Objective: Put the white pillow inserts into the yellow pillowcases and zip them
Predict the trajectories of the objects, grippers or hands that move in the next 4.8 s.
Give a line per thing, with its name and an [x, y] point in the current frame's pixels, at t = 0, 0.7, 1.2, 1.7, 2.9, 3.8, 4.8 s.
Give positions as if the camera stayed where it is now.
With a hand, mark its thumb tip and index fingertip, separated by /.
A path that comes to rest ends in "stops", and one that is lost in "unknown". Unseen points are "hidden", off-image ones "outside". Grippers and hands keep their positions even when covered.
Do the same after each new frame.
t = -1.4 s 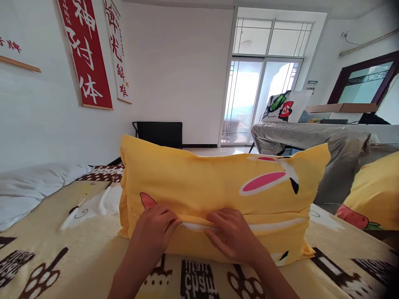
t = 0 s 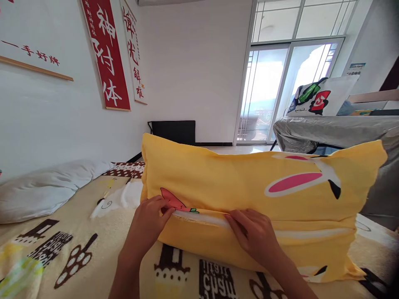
pillow in yellow rabbit-print pillowcase: [249, 205] [237, 203] [244, 203] [245, 205] [250, 207] stops
left hand: [172, 205]/[171, 213] [166, 213]/[161, 224] [166, 218]/[159, 227] [172, 218]/[171, 226] [169, 214]/[170, 221] [168, 218]/[164, 223] [177, 216]/[174, 220]
right hand: [229, 214]/[231, 221] [212, 218]/[210, 220] [184, 212]/[178, 219] [181, 217]/[177, 223] [184, 215]/[181, 224] [190, 216]/[182, 218] [188, 212]/[184, 220]

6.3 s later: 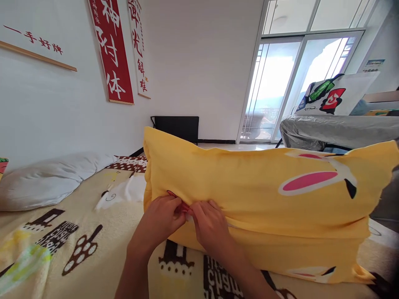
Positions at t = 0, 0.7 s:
pillow in yellow rabbit-print pillowcase: [259, 208] [251, 205]

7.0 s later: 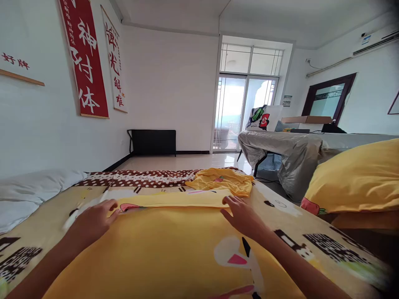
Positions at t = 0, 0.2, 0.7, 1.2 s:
pillow in yellow rabbit-print pillowcase: [178, 249] [174, 245] [176, 232] [177, 237]
left hand: [128, 205]/[126, 209] [164, 187]/[162, 191] [134, 211]/[139, 203] [134, 212]/[140, 204]
right hand: [224, 208]/[224, 207] [177, 190]/[177, 189] [218, 199]/[216, 195] [208, 184]/[207, 184]

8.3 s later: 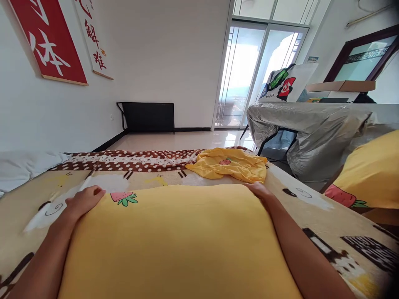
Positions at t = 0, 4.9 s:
pillow in yellow rabbit-print pillowcase: [175, 243] [180, 249]

